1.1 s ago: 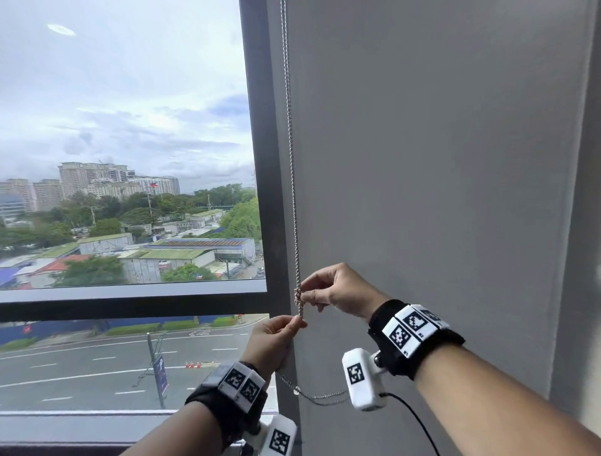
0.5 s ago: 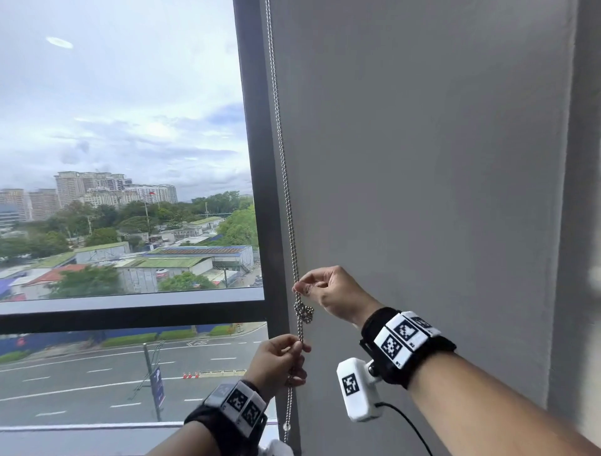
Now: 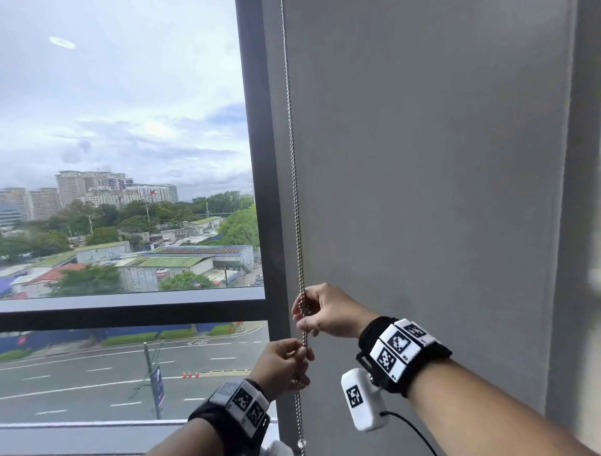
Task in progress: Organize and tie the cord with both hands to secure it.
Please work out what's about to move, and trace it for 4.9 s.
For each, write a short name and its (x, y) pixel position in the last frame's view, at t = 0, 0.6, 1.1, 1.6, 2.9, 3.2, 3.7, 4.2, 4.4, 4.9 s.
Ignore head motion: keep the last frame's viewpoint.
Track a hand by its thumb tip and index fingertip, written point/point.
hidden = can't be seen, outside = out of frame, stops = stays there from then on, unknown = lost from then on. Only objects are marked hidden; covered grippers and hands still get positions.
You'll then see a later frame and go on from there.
silver beaded blind cord: (303, 307) (338, 297) (317, 299) (302, 286) (297, 282) (307, 269) (321, 285) (311, 303) (314, 306) (311, 309)
left hand: (305, 349)/(312, 362) (286, 352)/(285, 362) (317, 229)/(328, 235) (323, 233)/(327, 236) (307, 276)/(306, 255) (298, 279)/(288, 277) (288, 341)/(282, 360) (309, 315)/(309, 320) (312, 314)/(311, 320) (305, 306)/(311, 319)
right hand: (298, 324)/(297, 317) (327, 269)/(327, 279) (315, 281)/(312, 290) (304, 260)/(307, 274) (302, 267)/(298, 263) (313, 282)/(304, 276) (318, 271)/(308, 272) (303, 268)/(299, 282) (306, 271)/(300, 287) (304, 295)/(294, 300)

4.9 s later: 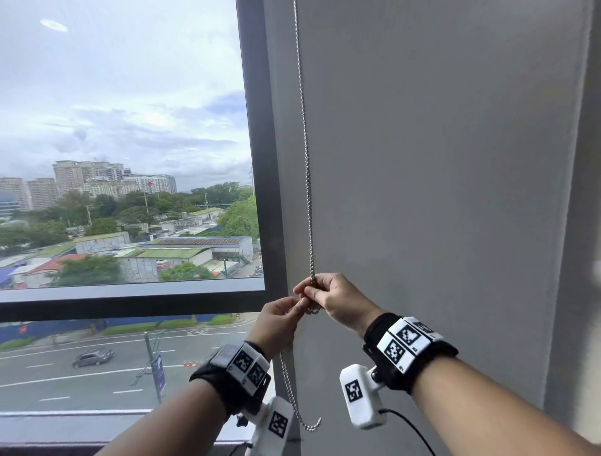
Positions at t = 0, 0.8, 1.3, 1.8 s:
left hand: (306, 298)/(312, 311) (299, 301)/(302, 318) (304, 324)/(309, 336) (305, 331)/(310, 340)
right hand: (305, 287)/(295, 292) (295, 298)/(295, 298) (295, 290)/(298, 300) (299, 294)/(300, 303)

